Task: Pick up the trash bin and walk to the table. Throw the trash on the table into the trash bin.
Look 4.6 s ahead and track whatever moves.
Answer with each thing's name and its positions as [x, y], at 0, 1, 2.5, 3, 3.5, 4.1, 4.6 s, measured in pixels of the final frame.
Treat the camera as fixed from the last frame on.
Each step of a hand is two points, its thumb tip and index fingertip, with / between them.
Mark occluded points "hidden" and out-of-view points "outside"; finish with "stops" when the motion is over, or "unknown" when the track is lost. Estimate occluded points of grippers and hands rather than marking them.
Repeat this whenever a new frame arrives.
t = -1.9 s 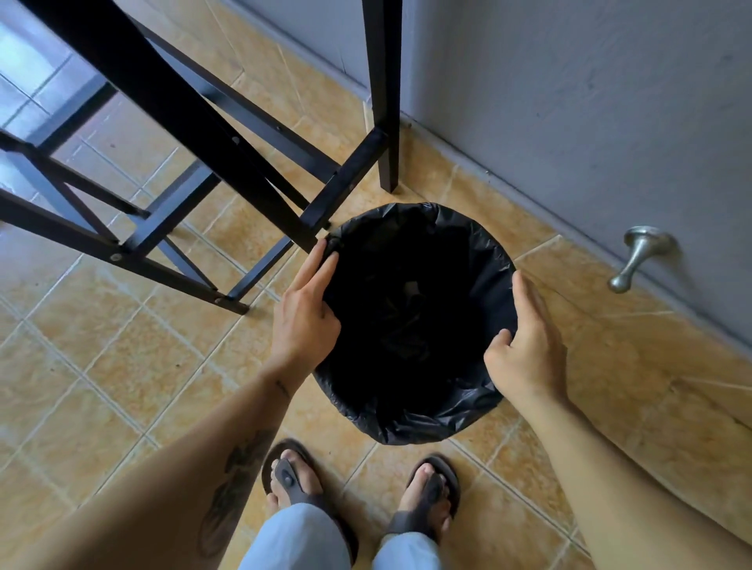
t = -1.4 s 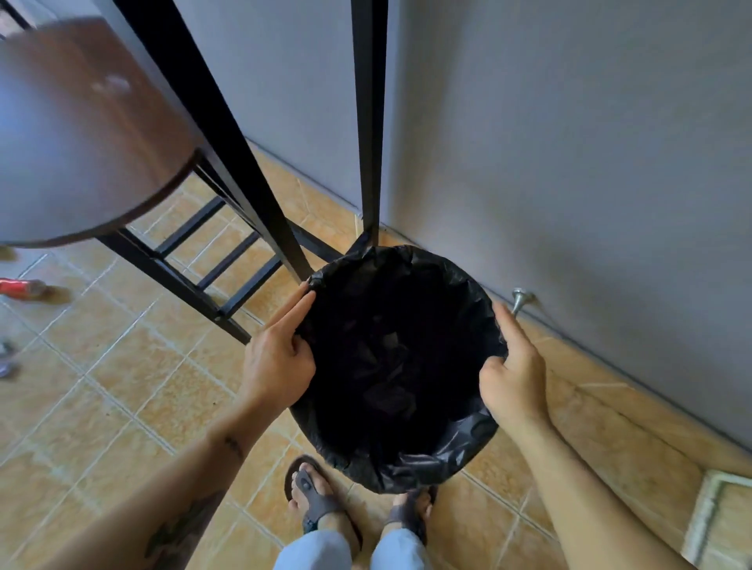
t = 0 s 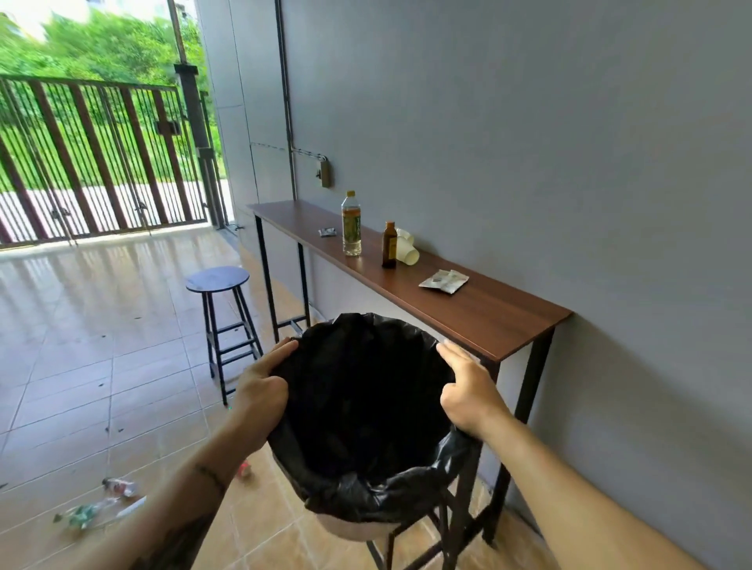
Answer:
trash bin with black liner: [369, 421] [326, 329] [307, 313] [310, 309] [313, 305] [307, 302] [319, 292]
white printed wrapper: [444, 281] [446, 281] [314, 358] [314, 358] [314, 358] [314, 358] hidden
small brown glass bottle: [389, 246] [389, 246] [389, 246] [387, 236] [315, 264] [308, 298] [308, 298]
left hand: [274, 401]/[299, 344] [275, 318]/[279, 289] [267, 296]/[278, 278] unknown
right hand: [455, 387]/[438, 343] [421, 289]/[422, 270] [369, 261]/[392, 232] [376, 242]/[396, 217] [311, 270]/[308, 250] [312, 276]/[312, 266] [386, 251]/[392, 230]

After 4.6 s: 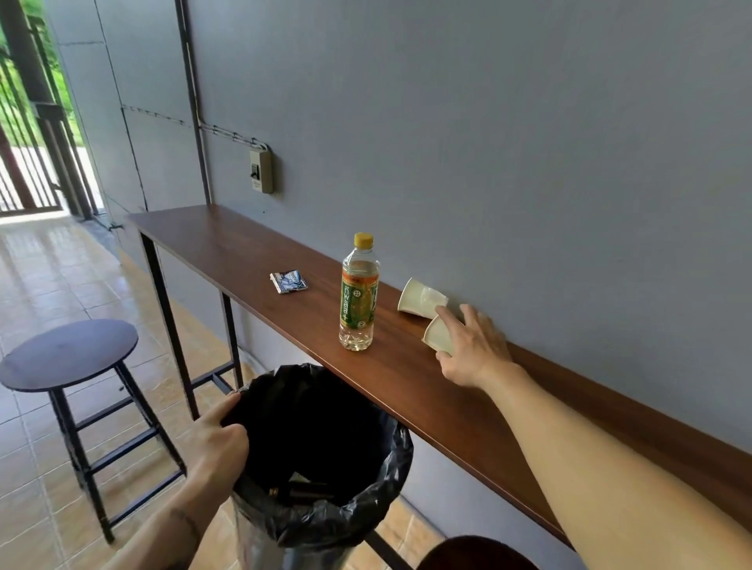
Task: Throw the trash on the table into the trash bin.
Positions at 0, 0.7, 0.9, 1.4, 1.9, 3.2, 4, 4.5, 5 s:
trash bin with black liner: [317, 464] [302, 483] [287, 490] [290, 465] [305, 475] [195, 406] [220, 378] [209, 377] [231, 392]
white paper cup: [442, 335] [326, 389] [287, 414] [292, 475] stops
yellow-capped plastic tea bottle: [358, 294] [358, 294] [358, 294] [358, 294] [359, 292] [205, 401] stops
small blue wrapper: [288, 281] [288, 281] [288, 281] [288, 281] [288, 281] [288, 281] [275, 275] [191, 334] hidden
left hand: [236, 444]/[249, 388] [223, 446]/[233, 393] [213, 445]/[221, 394] [202, 434]/[213, 382] [208, 454]/[222, 395] [123, 381]/[141, 345] [149, 361]/[154, 331] [149, 346]/[150, 320] [172, 358]/[179, 331]
right hand: [439, 353]/[441, 308] [359, 421]/[326, 373] [317, 443]/[287, 395] [365, 351]/[362, 310] [347, 287]/[384, 249] [223, 308]/[240, 280] [279, 286]/[280, 274] [198, 338]/[191, 315] [310, 291]/[309, 269]

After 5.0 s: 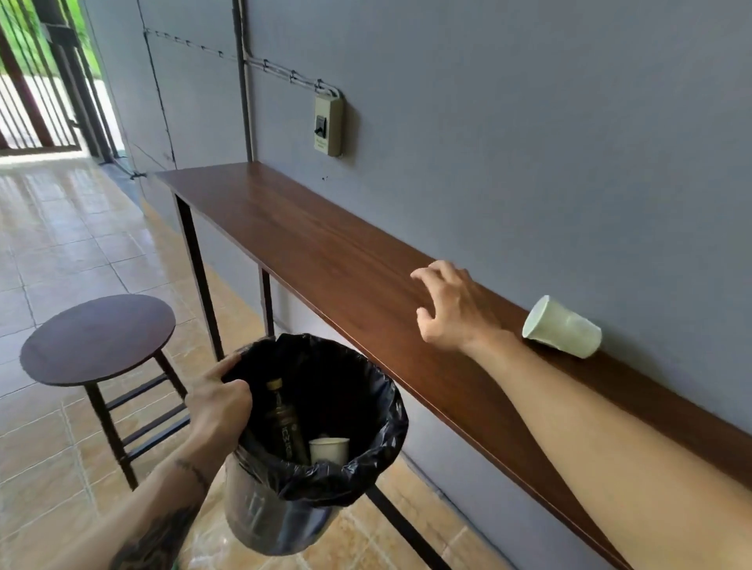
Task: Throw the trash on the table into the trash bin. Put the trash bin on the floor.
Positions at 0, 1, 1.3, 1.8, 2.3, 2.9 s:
trash bin with black liner: [313, 437] [324, 460] [257, 490] [113, 566] outside outside
white paper cup: [562, 328] [407, 295] [189, 439] outside stops
left hand: [238, 391]/[242, 349] [252, 403]/[261, 358] [167, 438]/[181, 380] outside outside outside
right hand: [421, 311]/[416, 278] [406, 302]/[408, 253] [250, 417]/[237, 362] [115, 498]/[100, 434] [103, 479]/[94, 433] outside

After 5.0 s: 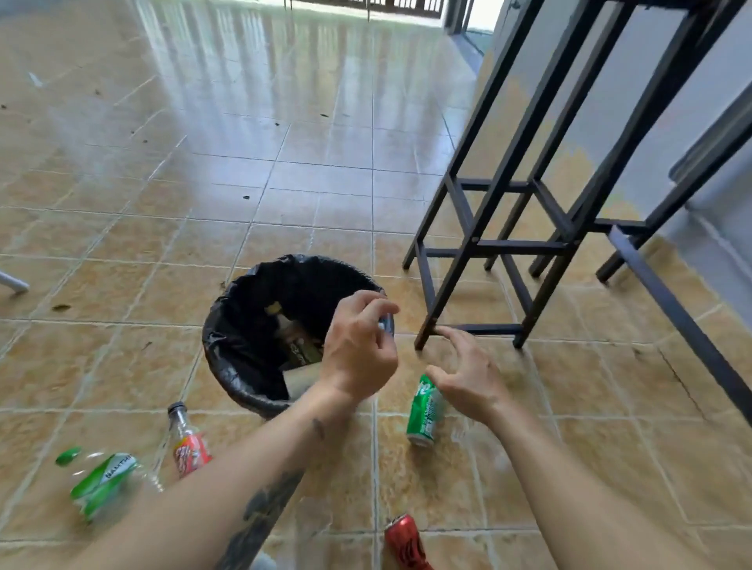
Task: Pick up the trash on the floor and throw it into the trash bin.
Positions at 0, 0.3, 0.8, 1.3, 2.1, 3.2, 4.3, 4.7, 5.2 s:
green soda can: [424, 410] [424, 410] [428, 399] [428, 405] [293, 300] [298, 382] stops
clear plastic cup: hidden [506, 455] [506, 455] [457, 443] [346, 321] [339, 370] stops
clear plastic cup: [310, 527] [310, 527] [310, 527] [310, 527] [310, 527] [310, 527] [278, 317] [263, 339] [263, 339]
red soda can: [407, 544] [407, 544] [407, 544] [407, 544] [407, 544] [409, 552] [312, 329] [289, 339] [289, 339]
left hand: [376, 331]/[392, 313] [458, 395]/[463, 376] [420, 438]/[433, 410] [416, 439]/[418, 401] [295, 326]/[273, 284] outside/[335, 522] [281, 367]/[249, 301] [209, 531]/[225, 469] outside
right hand: [427, 368]/[435, 329] [503, 437]/[513, 402] [473, 462]/[482, 409] [458, 458]/[462, 425] [335, 311]/[372, 262] outside/[418, 515] [328, 362]/[354, 291] [301, 548]/[296, 475] outside

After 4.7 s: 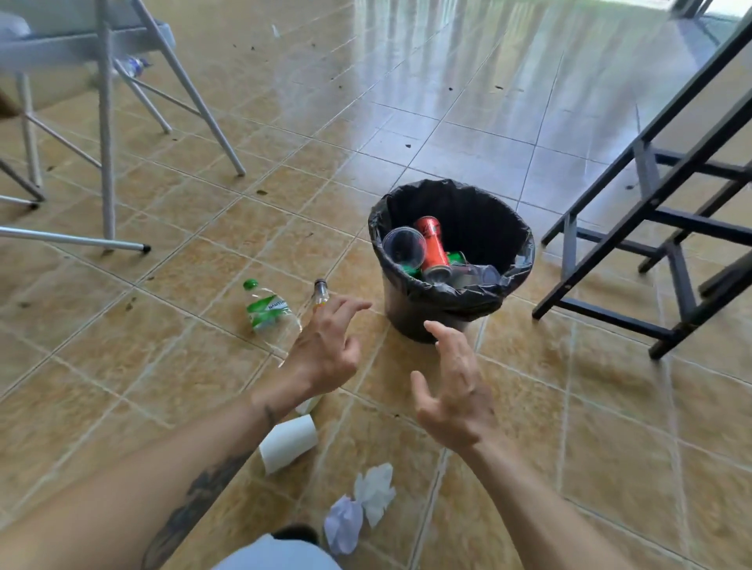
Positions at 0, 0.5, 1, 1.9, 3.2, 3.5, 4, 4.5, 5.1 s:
white paper cup: [288, 443] [297, 437] [298, 432] [308, 436] [415, 243] stops
white paper cup: [308, 403] [308, 403] [308, 403] [305, 385] [476, 243] stops
crumpled white tissues: [358, 508] [349, 515] [360, 516] [381, 424] [431, 266] stops
green-labelled water bottle: [270, 314] [270, 314] [270, 314] [270, 314] [270, 314] [270, 314] [271, 310] [269, 340] [258, 367]
small red-labelled bottle: [321, 296] [321, 296] [321, 296] [321, 296] [321, 296] [321, 296] [320, 313] [334, 326] [332, 355]
left hand: [349, 338]/[368, 306] [294, 459]/[306, 407] [288, 458]/[294, 397] [289, 436]/[316, 411] [416, 209]/[414, 191] [302, 243]/[310, 235] [286, 319]/[281, 299] [286, 363]/[277, 356] [261, 407]/[263, 388]
right hand: [414, 374]/[425, 322] [354, 530]/[355, 480] [374, 525]/[366, 488] [390, 423]/[385, 402] [475, 256]/[470, 235] [357, 286]/[354, 268] [319, 329]/[319, 305] [336, 375]/[329, 353] [339, 383]/[344, 352]

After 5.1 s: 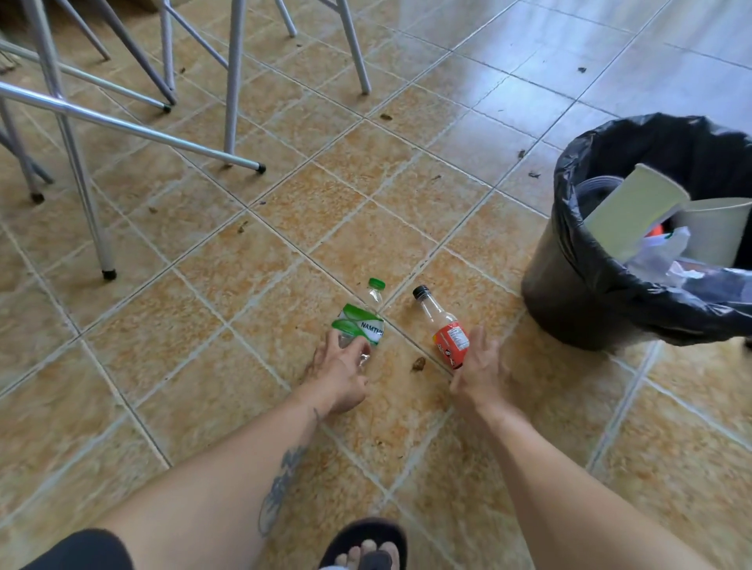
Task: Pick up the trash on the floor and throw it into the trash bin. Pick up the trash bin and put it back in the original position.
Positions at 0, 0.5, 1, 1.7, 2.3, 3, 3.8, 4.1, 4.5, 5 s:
trash bin with black liner: [649, 235] [649, 235] [649, 235] [649, 235] [665, 246] outside hidden hidden hidden hidden
green-labelled water bottle: [360, 324] [403, 236] [705, 47] [720, 211] stops
small red-labelled bottle: [447, 333] [495, 293] outside [715, 241] [715, 241] [715, 241] hidden hidden hidden hidden
left hand: [363, 376]/[367, 355] [416, 293]/[398, 252] [734, 148]/[697, 100] outside [587, 177]/[583, 140] [653, 224]/[655, 142] unknown
right hand: [455, 371]/[469, 337] [524, 348]/[525, 290] outside outside outside outside unknown

